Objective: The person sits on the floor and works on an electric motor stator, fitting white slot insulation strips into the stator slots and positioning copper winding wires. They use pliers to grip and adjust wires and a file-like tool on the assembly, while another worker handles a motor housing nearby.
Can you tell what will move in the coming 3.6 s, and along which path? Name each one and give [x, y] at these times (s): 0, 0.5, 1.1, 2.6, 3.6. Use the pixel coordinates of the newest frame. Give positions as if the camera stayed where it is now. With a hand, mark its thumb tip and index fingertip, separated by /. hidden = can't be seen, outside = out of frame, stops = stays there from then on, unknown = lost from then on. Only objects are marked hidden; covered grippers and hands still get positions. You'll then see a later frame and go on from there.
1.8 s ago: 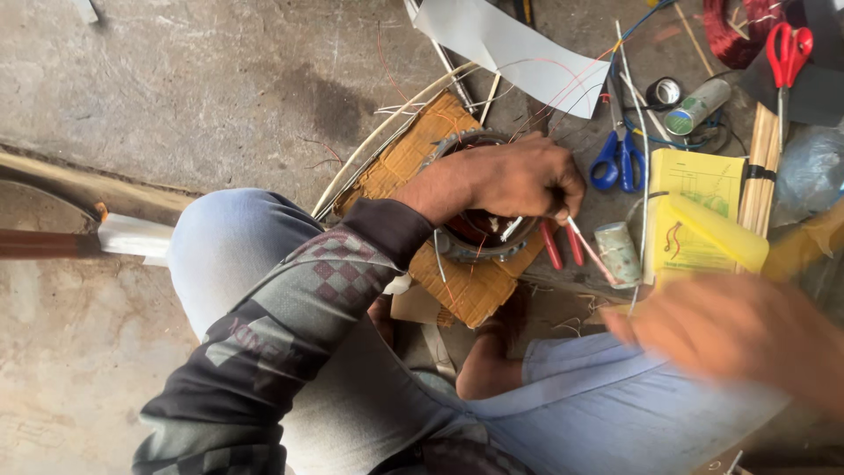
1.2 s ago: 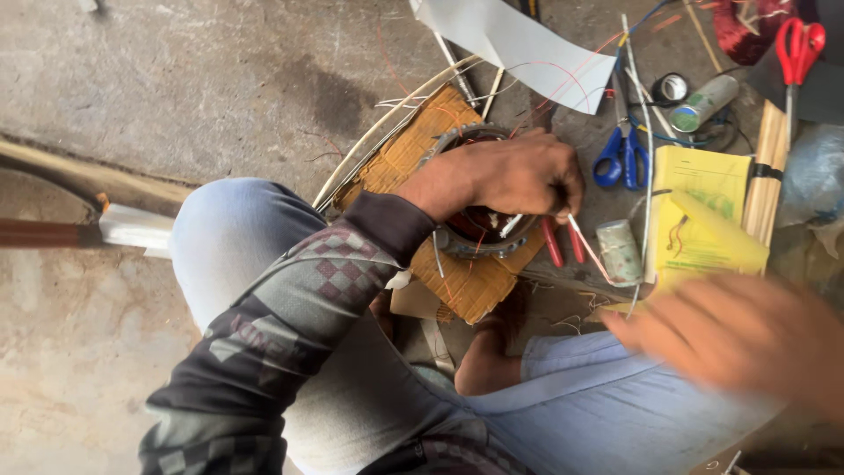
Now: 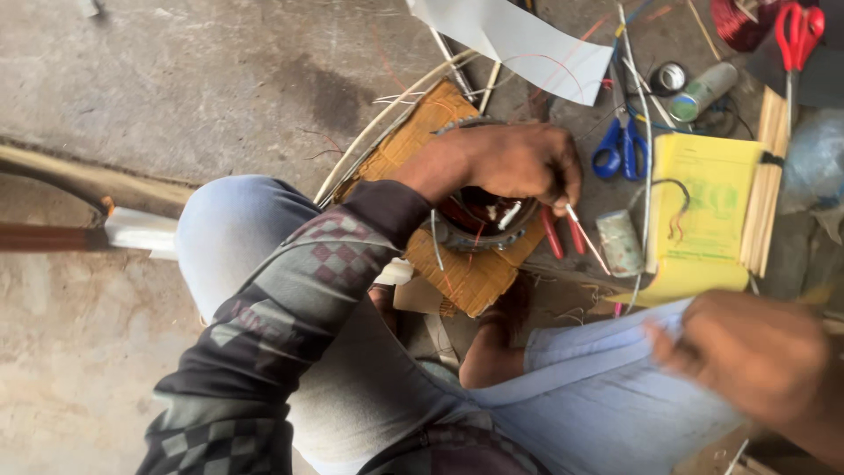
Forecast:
yellow and black utility knife: hidden [591, 208] [567, 216] [661, 289] [568, 225]
right hand: [646, 311]/[687, 316] [564, 226]/[558, 228] [555, 232]/[590, 241] [617, 285]/[632, 305] [544, 225]/[579, 197]

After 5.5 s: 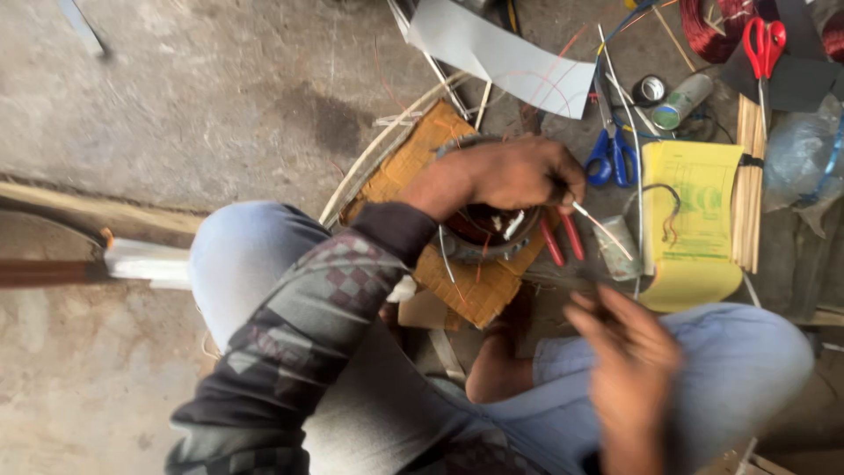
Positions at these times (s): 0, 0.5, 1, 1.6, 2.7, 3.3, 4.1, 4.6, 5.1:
yellow and black utility knife: [600, 306] [754, 366] [606, 249] [576, 217] [698, 263] [704, 258] [578, 244] [595, 255] [837, 338]
copper lead wire with white sleeve: [583, 211] [584, 212] [580, 212] [589, 222] [571, 224] [571, 221] [580, 231] [591, 196] [582, 209]
right hand: [588, 316]/[608, 284] [733, 345]/[753, 332] [589, 253]/[610, 222] [559, 221]/[596, 225] [661, 262]/[680, 269] [660, 261]/[709, 270] [564, 244]/[563, 240] [577, 268]/[605, 233] [693, 307]/[722, 268]

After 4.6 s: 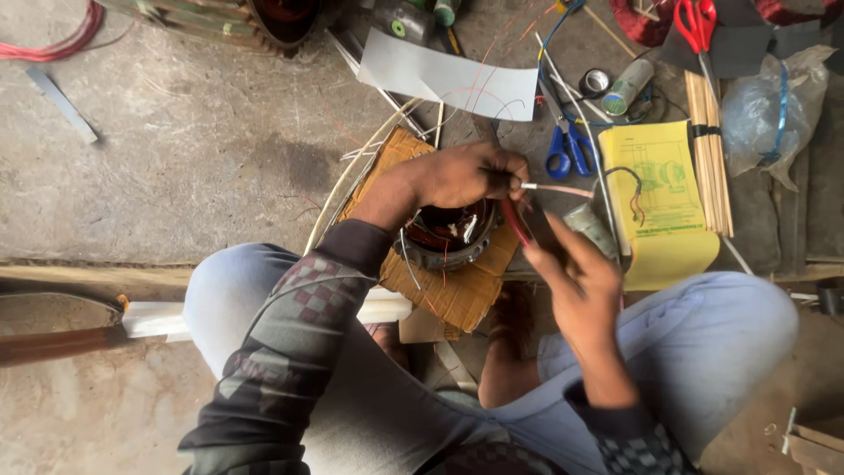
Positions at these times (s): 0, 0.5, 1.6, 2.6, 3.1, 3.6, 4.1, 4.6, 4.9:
yellow and black utility knife: [549, 239] [739, 272] hidden [701, 240] [692, 267] [530, 239] [641, 299] [588, 287] [552, 261]
copper lead wire with white sleeve: [533, 186] [528, 199] [525, 200] [525, 200] [526, 201] [521, 208] stops
left hand: [516, 192]/[518, 199] [512, 196]/[513, 205] [506, 197]/[520, 199] [515, 197]/[520, 202] [519, 199]/[525, 205] [497, 215]/[514, 215] [500, 206]/[518, 208] stops
right hand: [535, 254]/[554, 218] [623, 267]/[638, 228] [519, 250]/[537, 201] [589, 307]/[588, 261] [680, 266]/[660, 274] [513, 223]/[509, 219] [596, 266]/[599, 266] [541, 276]/[573, 278] [525, 246]/[545, 257]

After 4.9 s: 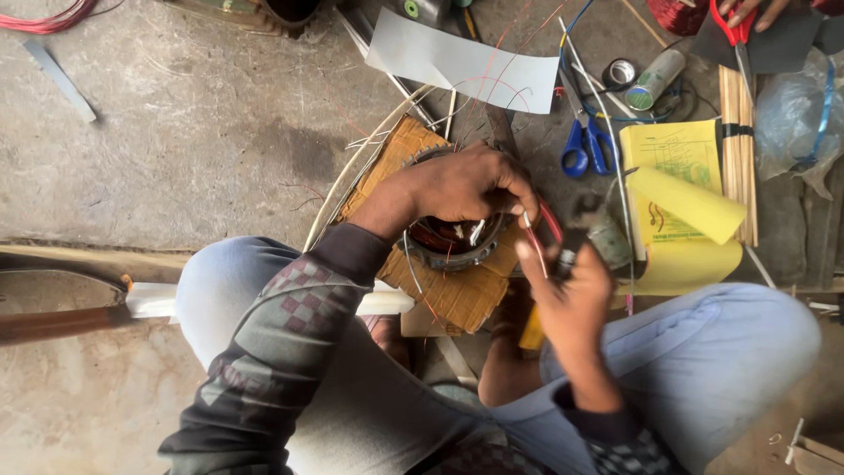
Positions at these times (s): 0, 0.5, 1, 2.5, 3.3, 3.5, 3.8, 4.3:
yellow and black utility knife: [559, 270] [651, 278] [519, 243] [509, 291] [469, 286] [474, 268] [453, 255] [448, 251]
copper lead wire with white sleeve: [526, 220] [543, 193] hidden [514, 183] stops
copper lead wire with white sleeve: [414, 277] [414, 277] [414, 277] [421, 273] [435, 219] [438, 223] hidden hidden
left hand: [512, 214]/[527, 217] [526, 194]/[537, 194] [509, 211]/[520, 182] [411, 260]/[438, 249] [422, 230]/[437, 224] [423, 231]/[436, 227] [411, 244]/[433, 218] [408, 207]/[395, 200]
right hand: [530, 253]/[551, 265] [617, 262]/[636, 266] [491, 231]/[495, 218] [483, 299]/[481, 263] [448, 301]/[442, 250] [447, 284]/[456, 227] [437, 280]/[440, 220] [427, 275]/[431, 230]

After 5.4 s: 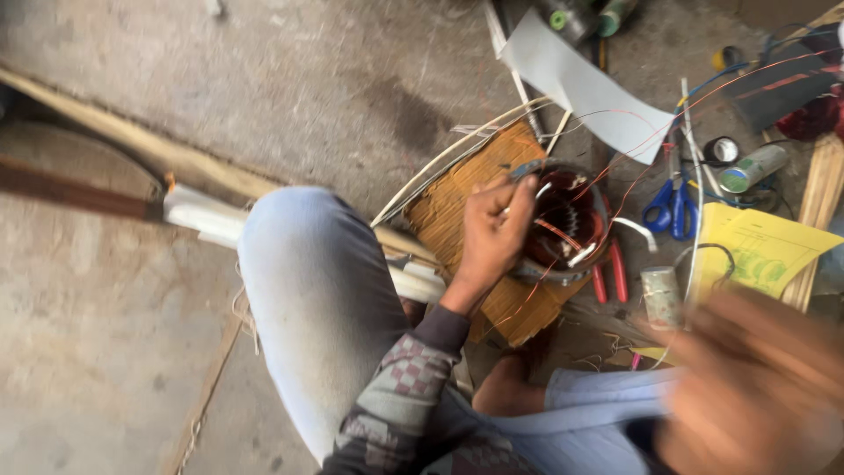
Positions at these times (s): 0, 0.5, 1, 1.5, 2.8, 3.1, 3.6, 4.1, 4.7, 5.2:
yellow and black utility knife: hidden [542, 240] [682, 232] [745, 180] hidden hidden hidden hidden hidden hidden
copper lead wire with white sleeve: [508, 211] [508, 211] [508, 212] [514, 216] [522, 214] [522, 213] [522, 211] [526, 218] [535, 215] [529, 210]
left hand: [533, 185]/[515, 220] [540, 194]/[512, 226] [542, 190]/[508, 228] [551, 213]/[535, 234] [554, 212]/[517, 231] [551, 216]/[531, 227] [555, 205]/[521, 225] [555, 211]/[541, 224] [559, 211]/[529, 230] [555, 205]/[523, 226]
right hand: [571, 305]/[591, 269] [535, 268]/[553, 233] [678, 206]/[681, 188] [587, 255]/[619, 239] [609, 307]/[577, 290] [562, 248]/[572, 233] [558, 332]/[585, 315] [575, 312]/[586, 301] [597, 352]/[603, 339] [573, 340]/[566, 328]

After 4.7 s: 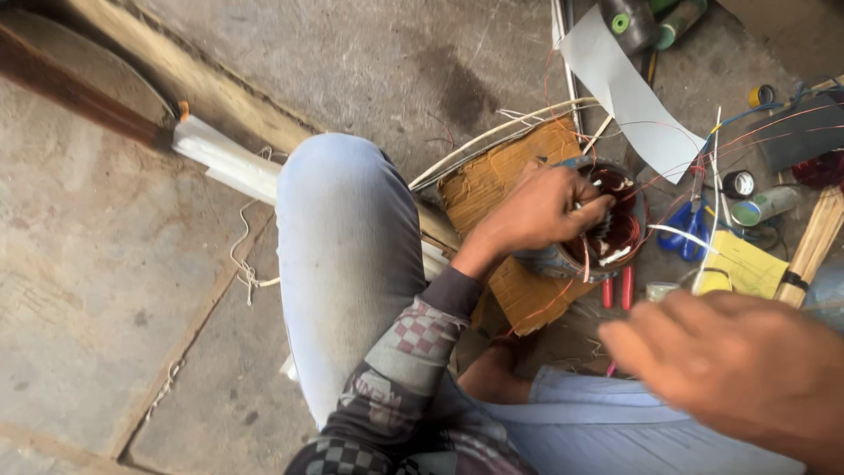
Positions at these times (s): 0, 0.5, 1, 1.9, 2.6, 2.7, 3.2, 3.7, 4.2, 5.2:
yellow and black utility knife: hidden hidden hidden [650, 315] [574, 240] [590, 265] [572, 254] [590, 259] hidden hidden
copper lead wire with white sleeve: [578, 207] [573, 201] [572, 211] [569, 231] [561, 247] [555, 240] [549, 217] [556, 215] stops
left hand: [604, 206]/[567, 221] [602, 200]/[564, 216] [600, 210]/[569, 224] [602, 203]/[556, 225] [587, 203]/[555, 226] [591, 211]/[547, 229] [592, 211]/[554, 227] [595, 213]/[559, 228] [597, 212]/[556, 232] [594, 218]/[560, 232]
right hand: [635, 343]/[645, 331] [615, 328]/[611, 315] [605, 263]/[613, 257] [605, 313]/[635, 318] [555, 242]/[569, 262] [563, 265]/[575, 272] [557, 257]/[580, 265] [574, 275]/[602, 277] [636, 318]/[646, 301] [582, 295]/[611, 299]

